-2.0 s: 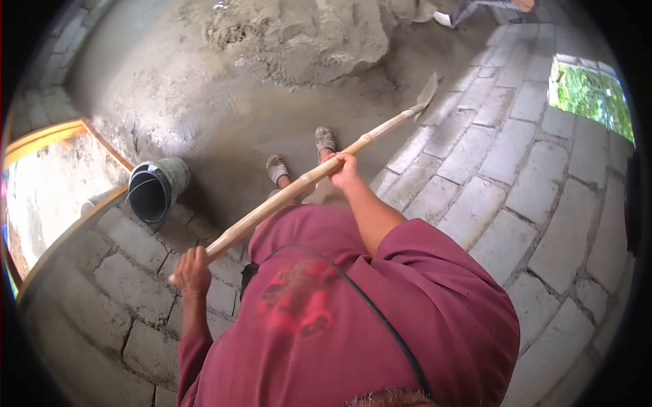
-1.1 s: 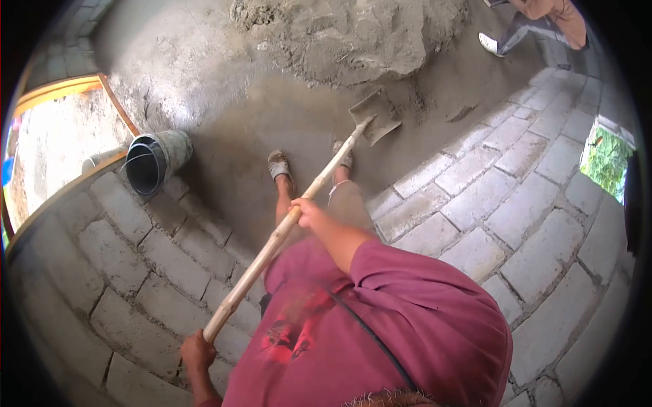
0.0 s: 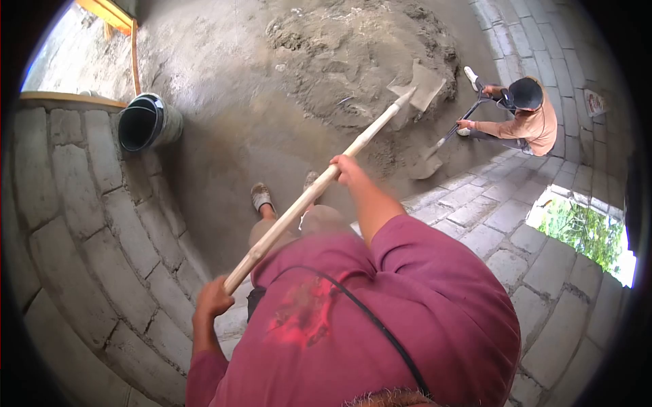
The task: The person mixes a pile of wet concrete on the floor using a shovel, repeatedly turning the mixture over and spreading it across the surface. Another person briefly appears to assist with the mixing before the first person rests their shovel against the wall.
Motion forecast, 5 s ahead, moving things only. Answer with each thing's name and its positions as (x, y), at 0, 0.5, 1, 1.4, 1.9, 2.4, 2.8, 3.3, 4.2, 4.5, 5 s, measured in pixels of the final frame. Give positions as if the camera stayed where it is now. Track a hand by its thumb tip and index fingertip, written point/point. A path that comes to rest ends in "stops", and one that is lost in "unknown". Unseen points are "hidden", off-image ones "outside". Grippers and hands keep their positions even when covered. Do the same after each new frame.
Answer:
square shovel with long wooden handle: (325, 179) (291, 210) (346, 194) (362, 190) (356, 156) (323, 158) (295, 209) (309, 203) (347, 165) (281, 205) (253, 195)
left hand: (229, 298)/(227, 285) (166, 343)/(164, 335) (240, 321)/(237, 316) (294, 302)/(289, 295) (292, 290)/(285, 280) (236, 286)/(233, 278) (187, 352)/(185, 347) (222, 350)/(218, 343) (261, 279)/(257, 264) (196, 326)/(195, 322) (183, 350)/(178, 345)
right hand: (332, 160)/(333, 160) (271, 217)/(273, 219) (326, 203)/(325, 204) (357, 182)/(357, 183) (350, 143)/(353, 142) (331, 135)/(334, 134) (274, 218)/(276, 218) (294, 211)/(294, 212) (359, 146)/(364, 148) (286, 192)/(290, 191) (244, 206)/(249, 206)

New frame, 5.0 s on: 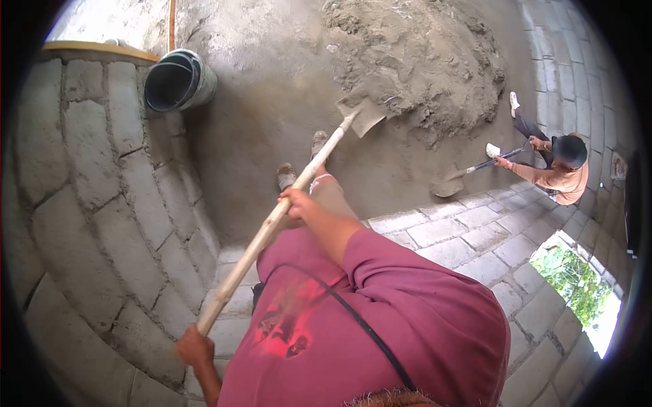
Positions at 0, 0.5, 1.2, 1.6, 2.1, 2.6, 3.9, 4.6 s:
square shovel with long wooden handle: (295, 188) (341, 154) (347, 127) (319, 78) outside outside outside hidden
left hand: (201, 339)/(196, 335) (232, 287)/(227, 279) (175, 207)/(177, 198) (126, 91)/(128, 86) unknown
right hand: (279, 195)/(283, 194) (338, 141)/(339, 142) (370, 116)/(375, 118) (368, 86)/(366, 91) outside outside outside outside

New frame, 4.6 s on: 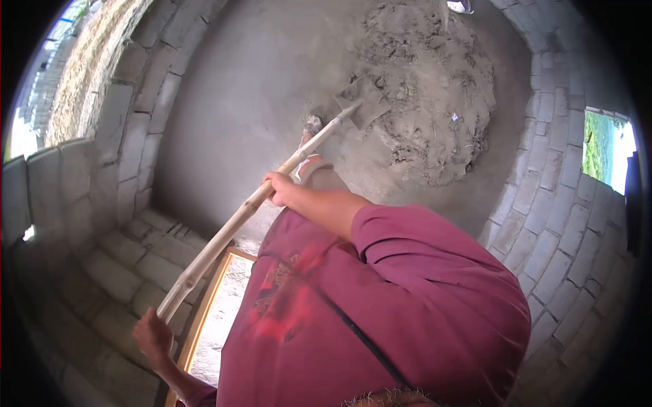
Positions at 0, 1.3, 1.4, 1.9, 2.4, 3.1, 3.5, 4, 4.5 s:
square shovel with long wooden handle: (282, 172) (320, 96) (311, 92) (238, 111) (266, 131) (338, 128) (310, 137) (250, 171) (307, 195)
left hand: (155, 321)/(155, 321) (164, 138)/(172, 133) (153, 131)/(160, 128) (67, 176)/(68, 170) (123, 188)/(123, 186) (192, 174)/(199, 165) (157, 168)/(161, 162) (101, 262)/(101, 257) (194, 287)/(192, 289)
right hand: (263, 178)/(266, 178) (350, 103)/(357, 109) (333, 96)/(339, 102) (218, 120)/(219, 123) (269, 129)/(271, 131) (355, 124)/(373, 138) (334, 131)/(332, 135) (232, 172)/(232, 177) (307, 182)/(307, 185)

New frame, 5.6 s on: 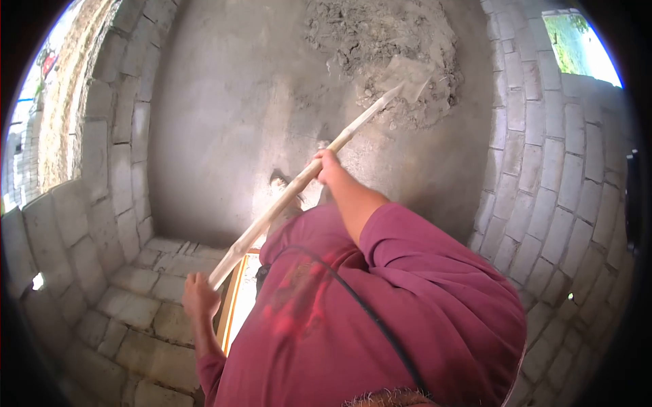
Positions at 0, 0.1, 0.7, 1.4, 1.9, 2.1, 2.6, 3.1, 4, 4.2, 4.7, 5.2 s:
square shovel with long wooden handle: (310, 171) (297, 192) (364, 184) (399, 161) (357, 226) (375, 226) (421, 183) (446, 173) (437, 210) (451, 197) (485, 171) (493, 205)
left hand: (206, 287)/(205, 282) (201, 319)/(200, 317) (300, 326)/(300, 326) (324, 272)/(320, 264) (293, 359)/(291, 357) (339, 358)/(340, 356) (399, 323)/(396, 321) (416, 289)/(408, 283) (435, 335)/(436, 335) (455, 317)/(454, 315) (488, 262)/(481, 260) (493, 286)/(492, 285)
right hand: (315, 152)/(316, 155) (296, 175)/(296, 179) (347, 190)/(350, 191) (397, 144)/(403, 143) (345, 212)/(347, 216) (359, 217)/(362, 220) (405, 191)/(407, 193) (440, 158)/(440, 157) (419, 219)/(421, 220) (435, 206)/(436, 206) (473, 158)/(472, 152) (474, 185)/(476, 184)

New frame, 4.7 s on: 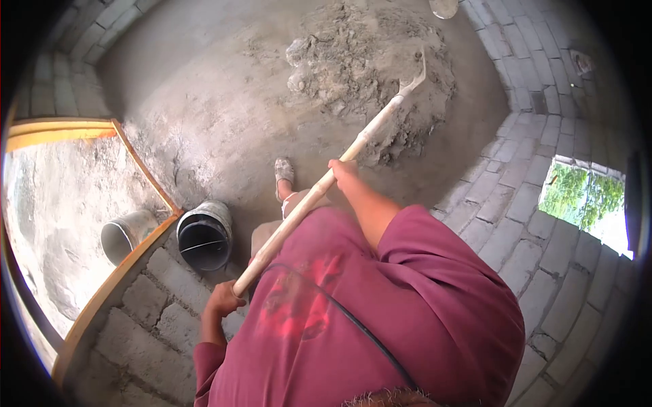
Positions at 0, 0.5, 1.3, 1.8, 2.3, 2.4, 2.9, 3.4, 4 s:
square shovel with long wooden handle: (328, 180) (317, 243) (333, 266) (361, 242) (377, 255) (365, 267) (351, 287) (390, 250) (426, 236)
left hand: (245, 302)/(241, 292) (251, 353)/(248, 349) (309, 378)/(306, 376) (337, 353)/(331, 346) (331, 352)/(327, 348) (324, 364)/(320, 361) outside (379, 364)/(375, 363) (386, 327)/(380, 321)
right hand: (330, 164)/(339, 164) (316, 209)/(320, 212) (322, 255)/(326, 256) (353, 229)/(355, 224) (372, 221)/(374, 219) (357, 238)/(359, 238) (335, 296)/(338, 297) (377, 256)/(378, 257) (422, 212)/(424, 204)

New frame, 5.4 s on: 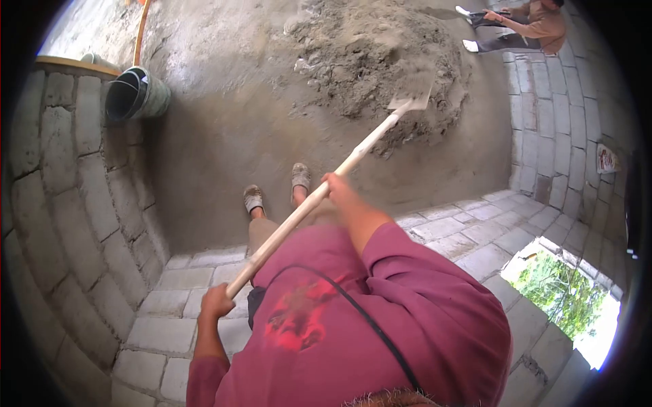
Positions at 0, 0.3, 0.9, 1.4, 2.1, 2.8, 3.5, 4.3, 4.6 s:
square shovel with long wooden handle: (322, 191) (357, 163) (256, 228) (299, 226) (255, 242) (208, 190) (207, 168) (187, 162) (238, 170)
left hand: (231, 301)/(228, 291) (248, 278)/(248, 266) (147, 346)/(146, 341) (209, 341)/(206, 335) (187, 361)/(187, 354) (92, 326)/(89, 319) (98, 258)/(99, 250) (68, 259)/(67, 251) (86, 249)/(86, 243)
right hand: (323, 177)/(325, 178) (369, 141)/(378, 142) (240, 228)/(242, 231) (294, 215)/(295, 217) (262, 225)/(269, 227) (190, 192)/(192, 195) (224, 156)/(231, 161) (179, 168)/(181, 169) (228, 173)/(228, 175)

